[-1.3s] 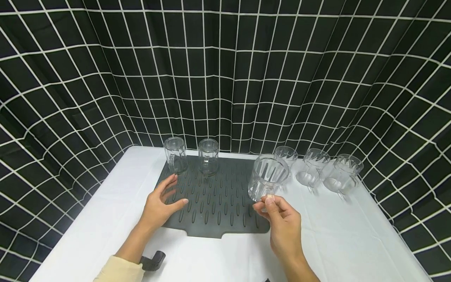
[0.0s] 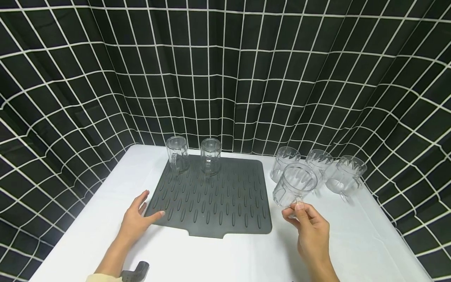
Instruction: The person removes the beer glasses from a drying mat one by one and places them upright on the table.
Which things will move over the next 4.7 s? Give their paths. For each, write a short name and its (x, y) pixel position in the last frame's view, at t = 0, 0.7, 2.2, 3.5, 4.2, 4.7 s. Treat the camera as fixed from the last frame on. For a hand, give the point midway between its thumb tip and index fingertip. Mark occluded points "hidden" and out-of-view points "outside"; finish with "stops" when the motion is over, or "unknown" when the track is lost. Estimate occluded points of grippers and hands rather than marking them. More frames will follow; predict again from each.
clear glass beer mug: (294, 186) (295, 190) (292, 196) stops
right hand: (298, 206) (300, 207) (312, 207) (317, 193) (282, 176) (259, 169)

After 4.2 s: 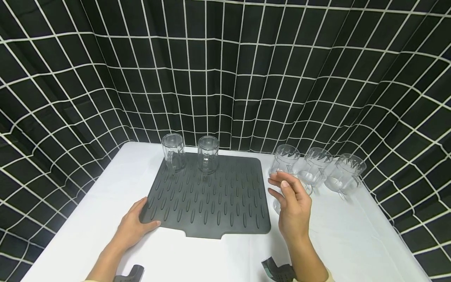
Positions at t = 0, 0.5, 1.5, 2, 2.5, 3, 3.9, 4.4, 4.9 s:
clear glass beer mug: (208, 154) (208, 154) (208, 154) (208, 154) (208, 154) (208, 154) (220, 161) (229, 166) (239, 172)
right hand: (284, 177) (259, 169) (229, 163) (219, 162) (212, 162) (207, 165) (221, 172) (230, 182) (241, 191)

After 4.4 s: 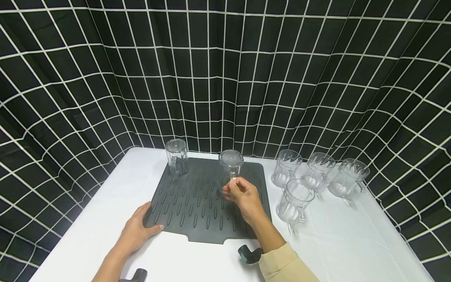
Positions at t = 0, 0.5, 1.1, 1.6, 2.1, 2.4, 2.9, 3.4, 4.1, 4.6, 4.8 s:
clear glass beer mug: (230, 170) (241, 175) (256, 179) (254, 183) (248, 191) (250, 190) (245, 192) (242, 194) (239, 187) stops
left hand: (161, 213) (160, 213) (161, 213) (162, 212) (171, 202) (190, 194) (217, 188) (225, 193) (221, 191) (224, 194) (226, 197)
right hand: (232, 185) (242, 194) (255, 202) (255, 206) (247, 215) (246, 217) (240, 221) (236, 225) (262, 201) (259, 198) (256, 198)

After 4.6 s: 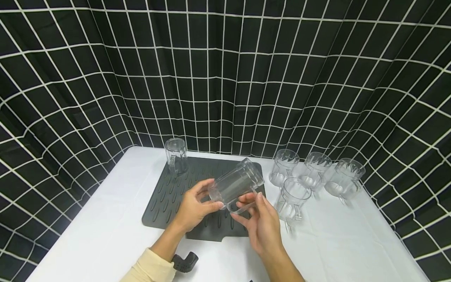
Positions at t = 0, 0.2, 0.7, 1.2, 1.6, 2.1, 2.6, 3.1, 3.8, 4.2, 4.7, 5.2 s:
clear glass beer mug: (237, 183) (236, 183) (235, 185) (239, 183) (253, 181) (277, 177) (309, 178) (338, 182) (338, 191) (332, 197) (329, 201) (327, 204)
left hand: (222, 192) (224, 195) (227, 196) (223, 193) (213, 190) (196, 187) (175, 190) (161, 197) (153, 206) (158, 212) unknown
right hand: (256, 195) (253, 195) (243, 203) (245, 208) (259, 205) (284, 201) (317, 202) (343, 204) (346, 210) (341, 213) (340, 218) (337, 220)

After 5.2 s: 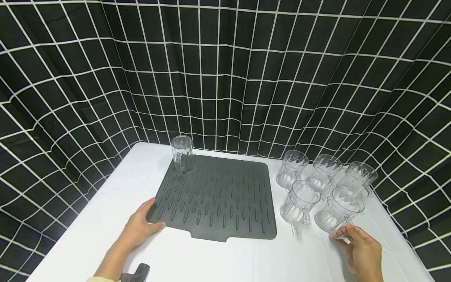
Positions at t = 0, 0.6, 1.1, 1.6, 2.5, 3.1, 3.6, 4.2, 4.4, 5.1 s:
right hand: (347, 226) (355, 224) (393, 229) (365, 223) (289, 189) (252, 173) (229, 166) (207, 161) (203, 162) (188, 163)

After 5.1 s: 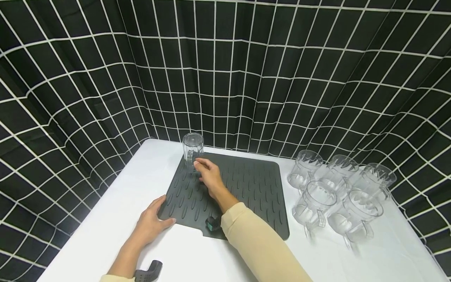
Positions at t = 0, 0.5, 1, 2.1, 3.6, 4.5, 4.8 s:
clear glass beer mug: (193, 150) (193, 150) (193, 151) (212, 157) (250, 170) (260, 179) (262, 183)
right hand: (200, 161) (192, 162) (195, 162) (213, 170) (249, 191) (260, 200) (258, 205)

